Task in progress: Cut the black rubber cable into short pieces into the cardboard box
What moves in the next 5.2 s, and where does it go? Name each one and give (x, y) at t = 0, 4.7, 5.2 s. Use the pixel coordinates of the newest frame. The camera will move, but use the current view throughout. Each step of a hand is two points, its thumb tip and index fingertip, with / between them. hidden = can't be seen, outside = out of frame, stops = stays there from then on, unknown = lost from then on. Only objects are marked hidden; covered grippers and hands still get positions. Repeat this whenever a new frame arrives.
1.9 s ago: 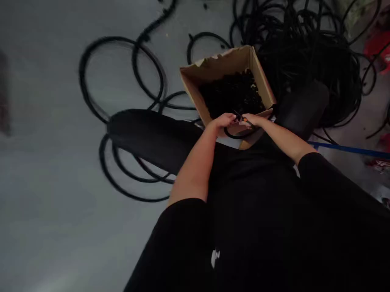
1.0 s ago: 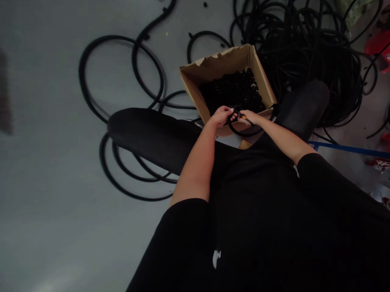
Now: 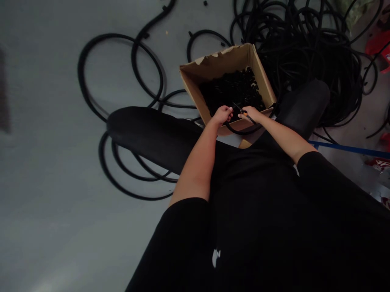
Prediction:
black and orange scissors: (243, 112) (273, 85) (250, 112)
black rubber cable: (227, 124) hidden (228, 108)
right hand: (239, 116)/(243, 116) (265, 93)/(268, 85) (248, 120)/(245, 113)

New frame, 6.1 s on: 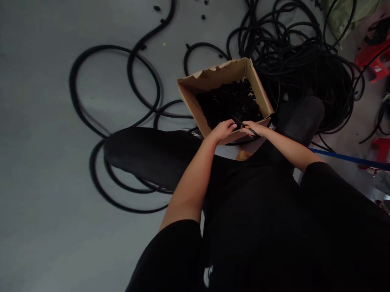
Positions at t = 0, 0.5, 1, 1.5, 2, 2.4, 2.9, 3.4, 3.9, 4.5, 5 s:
black rubber cable: (227, 133) (228, 134) (226, 131) (223, 125) (226, 127) stops
left hand: (235, 125)/(234, 128) (237, 127)/(234, 129) (236, 126)/(233, 126) (230, 118)/(228, 117) (236, 121)/(231, 119) (235, 124)/(232, 124) (234, 124)/(231, 123) (233, 125)/(231, 122) (235, 126)/(232, 125) (237, 124)/(236, 126) (234, 123)/(232, 121)

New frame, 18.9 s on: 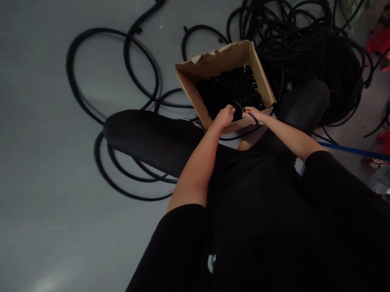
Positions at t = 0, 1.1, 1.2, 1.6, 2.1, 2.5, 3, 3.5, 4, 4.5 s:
left hand: (233, 110)/(235, 111) (233, 108)/(235, 110) (233, 109)/(235, 110) (233, 102)/(231, 105) (236, 111)/(238, 112) (235, 111)/(236, 114) (237, 111)/(238, 114) (232, 108)/(234, 110) (237, 113)/(237, 115) (235, 110)/(235, 112)

